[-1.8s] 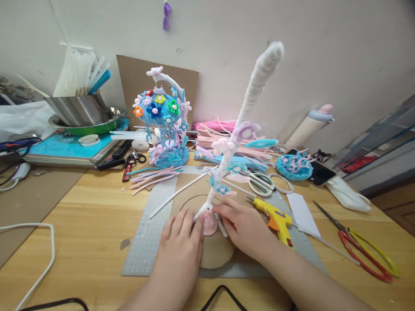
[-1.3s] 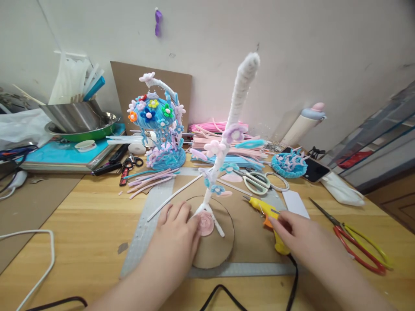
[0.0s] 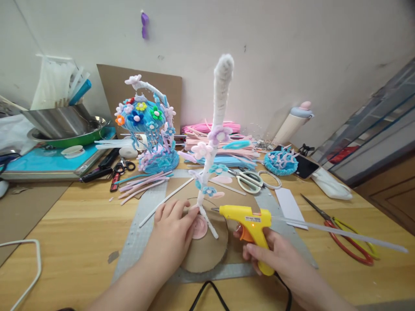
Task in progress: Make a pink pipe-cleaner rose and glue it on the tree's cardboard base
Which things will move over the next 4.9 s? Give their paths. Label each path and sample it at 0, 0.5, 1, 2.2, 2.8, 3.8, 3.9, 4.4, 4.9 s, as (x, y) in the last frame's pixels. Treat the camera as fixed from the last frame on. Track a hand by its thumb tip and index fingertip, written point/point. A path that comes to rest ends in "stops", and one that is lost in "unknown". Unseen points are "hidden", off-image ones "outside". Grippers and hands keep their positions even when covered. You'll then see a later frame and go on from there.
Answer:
yellow hot glue gun: (252, 225) (230, 219) (228, 216) (225, 220) (226, 218) (228, 214) (229, 215) (233, 218) (234, 222)
left hand: (192, 220)/(202, 211) (190, 221)/(191, 216) (191, 221)/(188, 217) (191, 223)/(188, 219) (192, 223)/(188, 219) (192, 222)/(188, 218) (192, 222)/(189, 217) (193, 221)/(190, 216) (192, 222)/(190, 214)
right hand: (244, 242)/(239, 235) (223, 224)/(222, 236) (222, 219)/(225, 237) (219, 227)/(230, 243) (221, 225)/(231, 243) (221, 220)/(231, 235) (222, 220)/(232, 236) (226, 224)/(233, 240) (229, 233)/(233, 240)

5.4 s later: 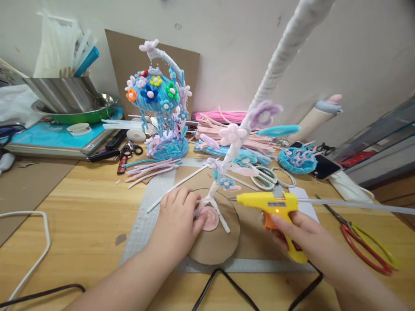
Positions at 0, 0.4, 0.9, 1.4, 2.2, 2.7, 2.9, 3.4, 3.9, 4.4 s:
left hand: (202, 212)/(201, 204) (201, 213)/(198, 208) (200, 211)/(198, 209) (201, 211)/(201, 211) stops
right hand: (266, 215)/(266, 231) (264, 210)/(276, 228) (210, 202)/(209, 204) (212, 203)/(210, 205) (214, 205)/(208, 209) (222, 208)/(209, 205) (221, 209)/(210, 206) (222, 213)/(213, 208) (225, 215)/(213, 210) (227, 215)/(218, 216)

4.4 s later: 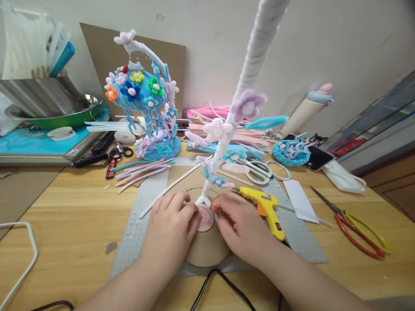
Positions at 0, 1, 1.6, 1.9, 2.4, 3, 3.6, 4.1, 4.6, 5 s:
left hand: (196, 213)/(196, 215) (182, 194)/(181, 198) (175, 188)/(175, 191) (178, 196)/(179, 195) (185, 207)/(189, 206) (184, 211)/(193, 214) (193, 213)/(203, 209) (199, 226)/(207, 208) (212, 251)/(216, 212) (212, 244)/(217, 213)
right hand: (221, 215)/(212, 216) (226, 218)/(206, 209) (216, 228)/(200, 210) (215, 242)/(196, 214) (216, 241)/(194, 217) (205, 247)/(189, 220) (221, 231)/(210, 206) (214, 229)/(203, 206) (256, 242)/(243, 216) (280, 254)/(266, 227)

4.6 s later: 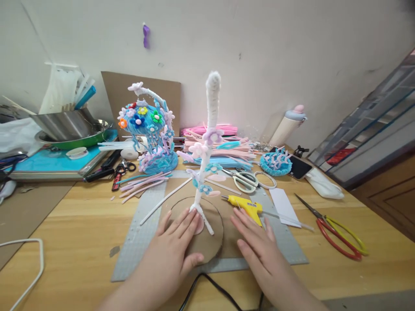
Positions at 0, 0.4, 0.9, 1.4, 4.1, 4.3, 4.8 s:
long pale pink pipe cleaner: hidden hidden hidden hidden (236, 239) (272, 229) (259, 230)
left hand: (201, 251)/(205, 216) (202, 245)/(207, 218) (200, 258)/(207, 225) (179, 225)/(172, 220) (194, 219)/(197, 219) (195, 217)/(196, 221) (190, 219)/(192, 217)
right hand: (238, 242)/(228, 219) (259, 253)/(248, 229) (264, 255)/(253, 230) (259, 255)/(246, 233) (250, 244)/(242, 243) (215, 213)/(207, 214) (209, 217)/(199, 211)

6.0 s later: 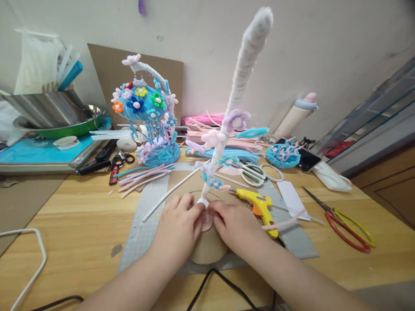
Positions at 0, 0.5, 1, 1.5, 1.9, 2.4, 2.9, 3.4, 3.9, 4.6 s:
white pipe-cleaner tree on round cardboard base: (215, 162) (215, 162) (215, 162) (215, 162) (215, 162) (213, 164) (192, 163) stops
long pale pink pipe cleaner: (268, 227) (307, 262) (316, 274) (328, 275) (314, 276) (300, 276) (296, 254) (292, 251) (289, 247) (268, 215)
left hand: (200, 214)/(204, 211) (200, 215)/(204, 211) (202, 214)/(204, 211) (202, 215)/(204, 210) (205, 236)/(207, 212) (195, 274)/(203, 209) (218, 258)/(196, 208) (190, 220)/(205, 217) (198, 220)/(210, 217) (196, 221)/(210, 214)
right hand: (215, 213)/(208, 212) (221, 224)/(217, 226) (226, 235)/(211, 213) (222, 239)/(206, 229) (227, 252)/(215, 230) (227, 267)/(214, 228) (238, 241)/(218, 213) (239, 241)/(216, 212) (238, 239)/(216, 211) (215, 203)/(215, 210)

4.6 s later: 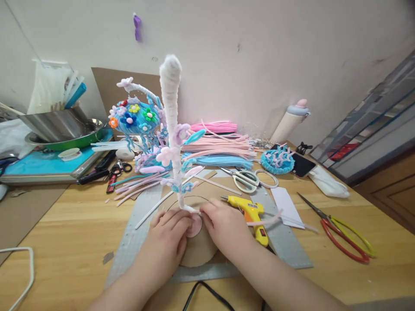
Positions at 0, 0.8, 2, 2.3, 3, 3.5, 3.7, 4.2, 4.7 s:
long pale pink pipe cleaner: (254, 224) (246, 217) (248, 221) (251, 223) (201, 263) outside (192, 305) (190, 279) (190, 276)
left hand: (184, 230)/(198, 223) (182, 231)/(196, 229) (183, 230)/(196, 229) (181, 230)/(194, 223) (195, 238)/(204, 230) (193, 246)/(206, 232) (194, 245)/(205, 235) (180, 222)/(191, 215) (179, 224)/(184, 219)
right hand: (203, 211)/(204, 218) (201, 218)/(200, 222) (203, 215)/(200, 219) (206, 219)/(200, 223) (213, 294)/(200, 268) (212, 231)/(201, 223) (209, 240)/(192, 221) (215, 241)/(189, 223) (215, 242)/(187, 223)

